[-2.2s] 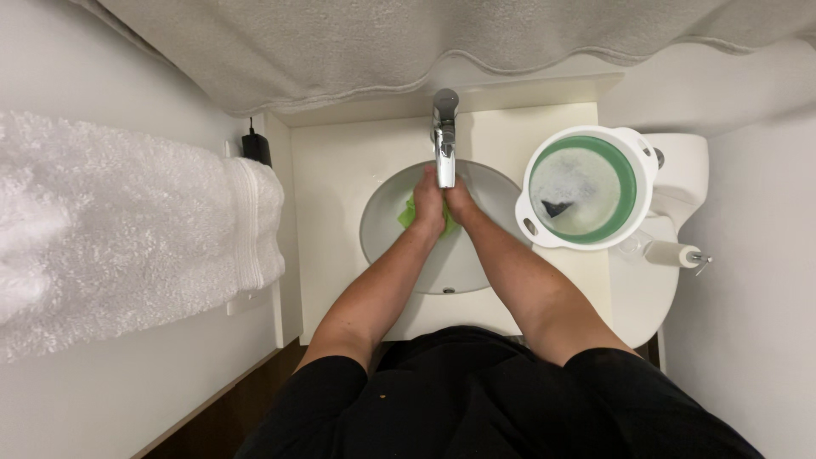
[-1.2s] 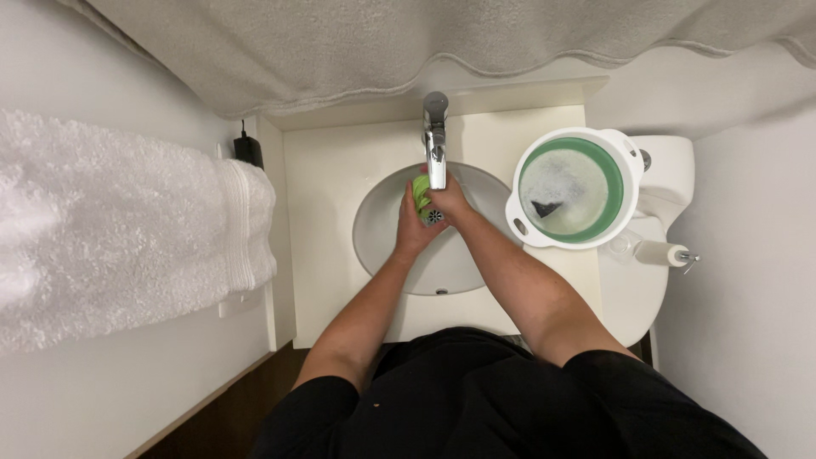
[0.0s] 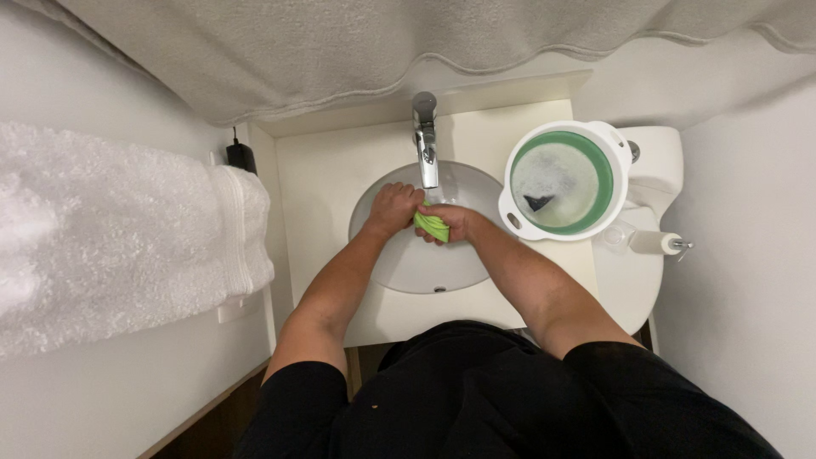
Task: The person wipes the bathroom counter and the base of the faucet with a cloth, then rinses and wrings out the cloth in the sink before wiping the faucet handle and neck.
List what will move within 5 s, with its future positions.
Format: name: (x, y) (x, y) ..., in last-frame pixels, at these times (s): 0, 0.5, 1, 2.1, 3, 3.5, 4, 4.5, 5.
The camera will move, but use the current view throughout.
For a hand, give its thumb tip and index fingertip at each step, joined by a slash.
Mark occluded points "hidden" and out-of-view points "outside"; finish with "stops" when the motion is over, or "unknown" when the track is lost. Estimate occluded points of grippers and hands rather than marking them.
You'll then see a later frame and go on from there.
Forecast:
lime green cloth: (430, 226) (414, 195) (423, 200) (437, 216) (423, 228) (440, 218) (426, 208) (443, 214) (443, 211)
left hand: (415, 206)/(416, 200) (418, 196)/(419, 190) (426, 202)/(421, 181) (429, 205)/(433, 195) (429, 213)/(431, 203) (446, 173)/(445, 178) (404, 182)/(408, 185) (437, 177)/(441, 182) (445, 175)/(444, 188)
right hand: (415, 203)/(407, 226) (416, 185)/(425, 177) (429, 198)/(440, 176) (438, 201)/(425, 217) (416, 185)/(420, 183) (442, 214)/(439, 217) (446, 203)/(446, 191) (458, 184)/(458, 179) (463, 186)/(462, 183)

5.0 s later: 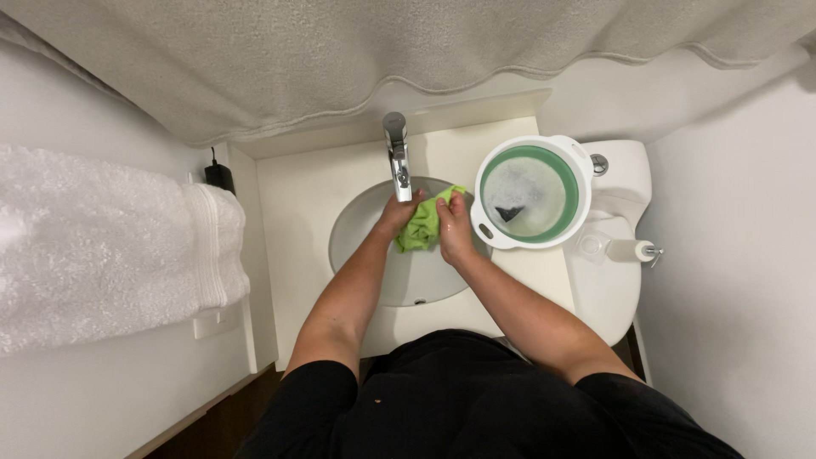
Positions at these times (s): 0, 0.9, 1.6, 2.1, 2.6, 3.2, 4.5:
lime green cloth: (422, 223) (414, 236) (390, 196) (378, 229) (376, 225) (401, 226) (378, 230)
left hand: (423, 189)/(424, 201) (398, 191)/(407, 190) (396, 207)/(400, 209) (398, 191)/(406, 193) (390, 193)/(403, 192) (383, 185)/(391, 187) (409, 191)/(416, 191)
right hand: (440, 199)/(438, 195) (407, 201)/(402, 199) (392, 176)/(391, 179) (399, 188)/(402, 186) (392, 188)/(390, 190) (405, 214)/(401, 217) (416, 184)/(412, 188)

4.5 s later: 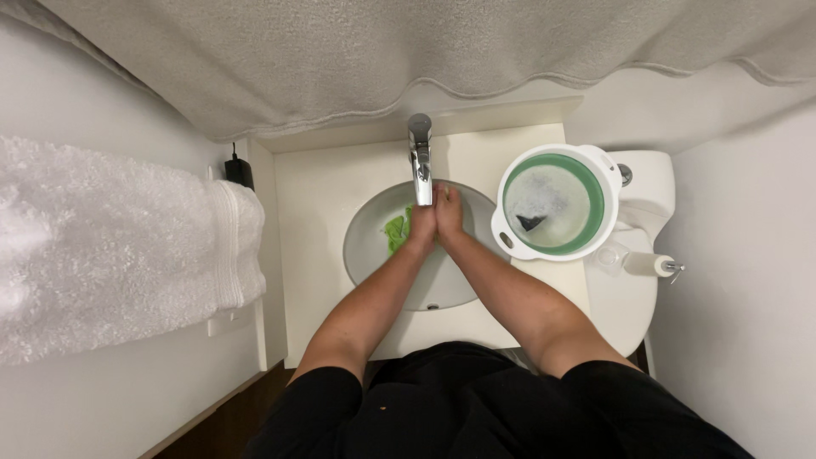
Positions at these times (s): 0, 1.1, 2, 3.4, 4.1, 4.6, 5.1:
lime green cloth: (399, 229) (405, 213) (429, 216) (434, 250) (429, 248) (412, 234) (407, 235)
left hand: (432, 192)/(440, 192) (352, 176)/(372, 195) (430, 235)/(403, 203) (420, 244)/(421, 240) (434, 259)/(432, 255) (420, 247)/(406, 239) (415, 241)/(405, 237)
right hand: (440, 184)/(434, 188) (412, 230)/(414, 219) (434, 205)/(433, 184) (438, 272)/(435, 259) (435, 242)/(434, 237) (424, 201)/(417, 195) (427, 187)/(415, 199)

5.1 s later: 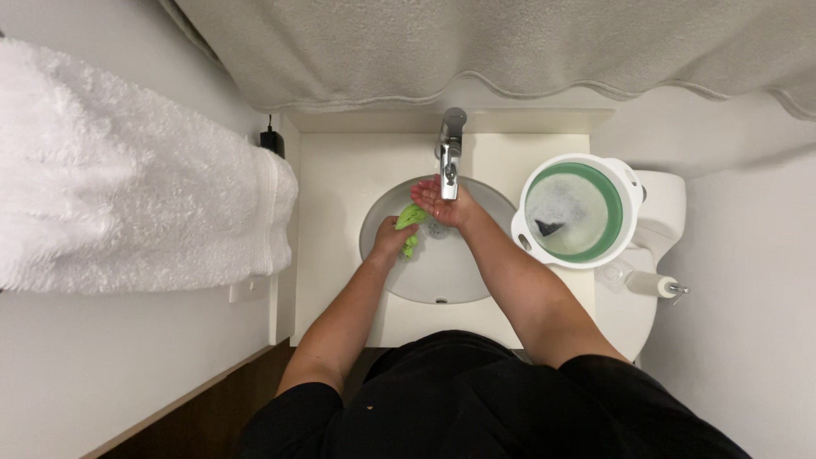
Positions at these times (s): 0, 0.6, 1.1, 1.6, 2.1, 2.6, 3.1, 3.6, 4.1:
lime green cloth: (409, 219) (454, 209) (451, 211) (444, 223) (436, 223) (447, 216) (453, 225) (453, 215) (431, 211)
left hand: (417, 226)/(407, 222) (459, 195)/(458, 191) (460, 181)/(452, 182) (459, 180)/(455, 186) (441, 182)/(445, 189) (440, 181)/(440, 181) (443, 203)/(442, 205) (434, 209)/(437, 203) (417, 173)/(424, 176)
right hand: (435, 173)/(422, 184) (458, 211)/(473, 189) (473, 199)/(468, 201) (460, 193)/(461, 195) (459, 201)/(455, 205) (484, 196)/(478, 196) (501, 184)/(493, 186) (492, 187)/(507, 176) (454, 216)/(460, 199)

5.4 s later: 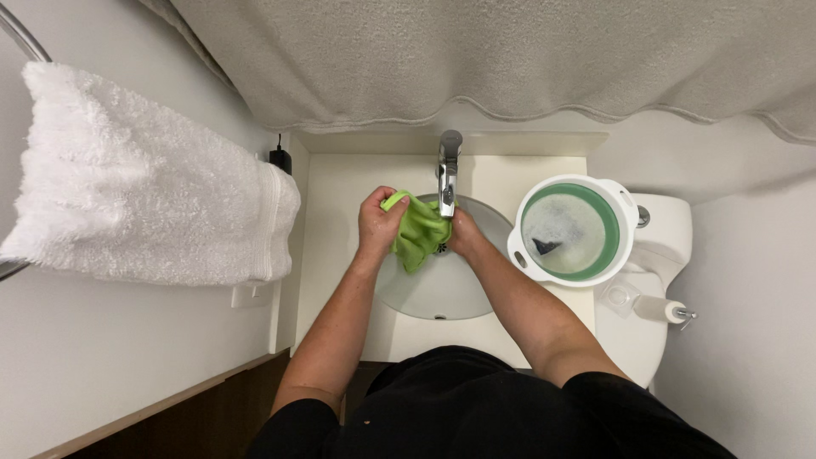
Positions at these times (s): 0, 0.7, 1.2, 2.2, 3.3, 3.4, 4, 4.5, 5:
lime green cloth: (418, 231) (441, 226) (476, 209) (419, 211) (466, 206) (471, 209) (440, 229) (436, 225) (417, 228)
left hand: (407, 198)/(403, 203) (402, 207)/(399, 209) (448, 209)/(450, 205) (405, 167)/(412, 173) (437, 209)/(443, 206) (441, 208)/(448, 204) (424, 180)/(424, 195) (430, 201)/(429, 212) (430, 201)/(447, 199)
right hand: (444, 203)/(432, 204) (486, 192)/(478, 190) (506, 172)/(503, 161) (453, 202)/(438, 197) (486, 165)/(481, 163) (494, 170)/(489, 167) (474, 213)/(465, 210) (448, 196)/(441, 201) (439, 203)/(443, 205)

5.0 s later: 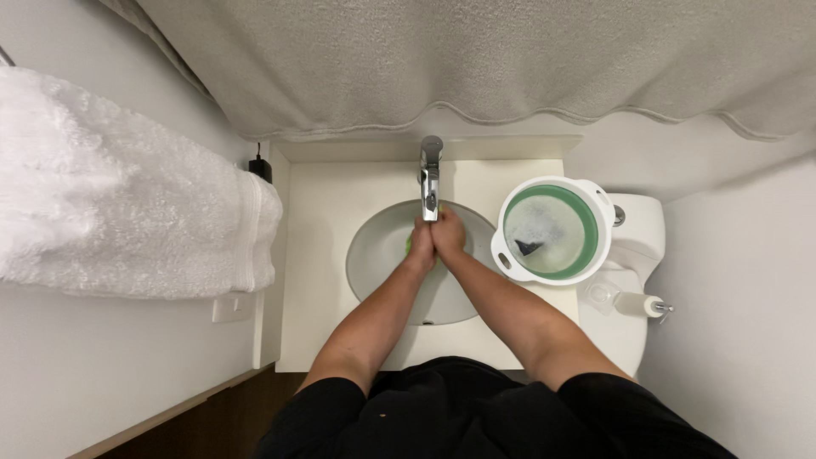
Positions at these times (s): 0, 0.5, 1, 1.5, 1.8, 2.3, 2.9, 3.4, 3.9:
lime green cloth: (411, 244) (428, 266) (425, 243) (409, 232) (424, 226) (452, 227) (442, 248) (429, 246) (422, 248)
left hand: (423, 216)/(439, 214) (408, 207)/(427, 210) (404, 198)/(413, 209) (380, 214)/(383, 217) (439, 259)/(412, 222) (456, 236)/(449, 223) (433, 237)/(431, 230) (425, 255)/(422, 250) (416, 252)/(414, 238)
right hand: (432, 218)/(435, 219) (420, 213)/(420, 223) (429, 224)/(419, 223) (425, 229)/(428, 220) (430, 224)/(438, 205) (452, 231)/(457, 215) (444, 222)/(427, 245) (441, 258)/(434, 241) (423, 265)/(436, 242)

